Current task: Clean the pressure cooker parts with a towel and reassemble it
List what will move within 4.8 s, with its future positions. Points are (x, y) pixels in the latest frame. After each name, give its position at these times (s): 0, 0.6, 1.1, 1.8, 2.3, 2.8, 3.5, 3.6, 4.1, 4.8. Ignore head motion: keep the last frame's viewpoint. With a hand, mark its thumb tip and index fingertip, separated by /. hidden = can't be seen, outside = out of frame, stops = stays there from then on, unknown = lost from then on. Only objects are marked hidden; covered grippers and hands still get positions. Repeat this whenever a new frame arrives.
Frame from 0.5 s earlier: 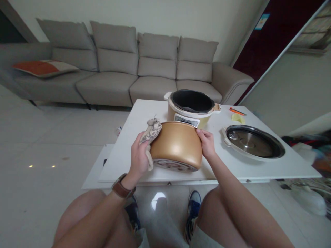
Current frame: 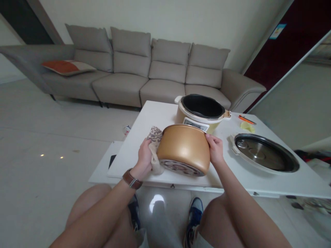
gold inner pot: (184, 149) (180, 148) (189, 153) (186, 149) (189, 151) (185, 149) (191, 150) (190, 150) (189, 149) (186, 148)
beige patterned towel: (162, 136) (161, 135) (173, 137) (161, 136) (170, 135) (155, 139) (174, 136) (174, 135) (171, 135) (166, 135)
right hand: (205, 134)/(207, 145) (203, 135)/(199, 144) (205, 133)/(205, 143) (207, 134)/(207, 145) (206, 134)/(206, 145) (208, 134)/(207, 145) (208, 134)/(207, 140) (207, 133)/(207, 142) (208, 132)/(208, 143) (207, 133)/(203, 142)

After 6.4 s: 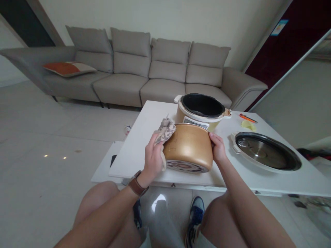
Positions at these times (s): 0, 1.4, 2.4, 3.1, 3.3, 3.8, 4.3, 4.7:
beige patterned towel: (165, 135) (160, 135) (160, 135) (156, 141) (160, 136) (156, 143) (165, 136) (162, 140)
left hand: (161, 141)/(166, 136) (157, 138)/(161, 136) (157, 138)/(161, 137) (152, 138)/(155, 138) (156, 138)/(160, 138) (153, 138)/(154, 139) (161, 141)/(166, 140) (158, 139)/(162, 139)

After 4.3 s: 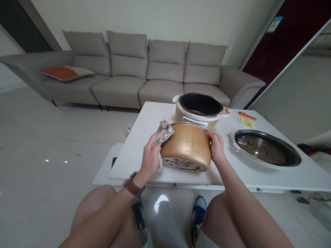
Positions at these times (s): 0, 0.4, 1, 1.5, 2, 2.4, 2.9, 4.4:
gold inner pot: (186, 147) (187, 147) (185, 147) (182, 147) stops
beige patterned towel: (163, 136) (160, 140) (163, 135) (155, 140) (157, 137) (153, 142) (155, 140) (148, 134)
left hand: (159, 142)/(164, 140) (157, 140)/(161, 139) (158, 142)/(163, 138) (152, 139)/(154, 140) (153, 140)/(158, 138) (149, 139)/(151, 138) (151, 139)/(153, 138) (139, 138)/(143, 134)

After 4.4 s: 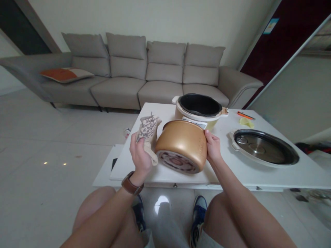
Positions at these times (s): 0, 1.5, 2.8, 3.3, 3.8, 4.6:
gold inner pot: (182, 146) (184, 145) (184, 138) (184, 143) (185, 138) (174, 149)
beige patterned towel: (148, 135) (160, 138) (181, 152) (161, 137) (177, 148) (122, 125)
left hand: (140, 139)/(144, 135) (156, 143)/(160, 137) (189, 178)/(198, 172) (161, 147)/(164, 136) (184, 173)/(193, 164) (112, 128)/(114, 123)
right hand: (206, 130)/(203, 139) (210, 130)/(205, 136) (208, 130)/(203, 137) (209, 131)/(203, 137) (209, 131)/(204, 136) (200, 136)/(199, 149)

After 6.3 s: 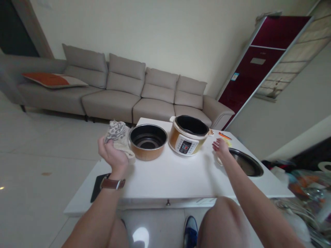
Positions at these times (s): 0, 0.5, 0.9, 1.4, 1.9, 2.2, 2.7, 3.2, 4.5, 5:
beige patterned towel: (119, 138) (121, 139) (128, 141) (126, 143) (129, 139) (128, 138) (131, 140) (131, 140) hidden (176, 191)
white and gold pressure cooker base: (189, 135) (190, 137) (198, 145) (205, 151) (199, 153) (199, 153) (200, 164) (201, 157) stops
left hand: (112, 139)/(113, 140) (114, 141)/(115, 138) (120, 141)/(122, 140) (118, 144)/(119, 141) (123, 140)/(125, 137) (124, 139)/(127, 136) (126, 140)/(129, 137) (124, 143)/(126, 140) unknown
right hand: (217, 138)/(218, 138) (213, 136)/(214, 138) (221, 149)/(222, 153) (235, 147)/(240, 147) (182, 135)/(183, 125) (182, 136)/(182, 126) (179, 155)/(172, 140) (236, 155)/(232, 157) (220, 173)/(224, 169) (206, 194)/(191, 187)

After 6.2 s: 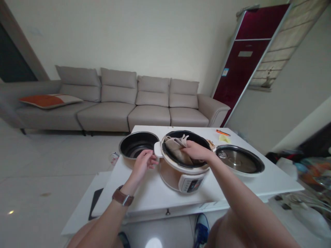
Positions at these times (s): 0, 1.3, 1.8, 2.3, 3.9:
beige patterned towel: (178, 149) (191, 141) (178, 152) (190, 131) (194, 142)
left hand: (154, 152)/(153, 152) (162, 151)/(159, 155) stops
right hand: (182, 151)/(177, 150) (197, 142)/(191, 139) (185, 162)/(182, 162) (200, 142)/(195, 137) (196, 138)/(197, 135)

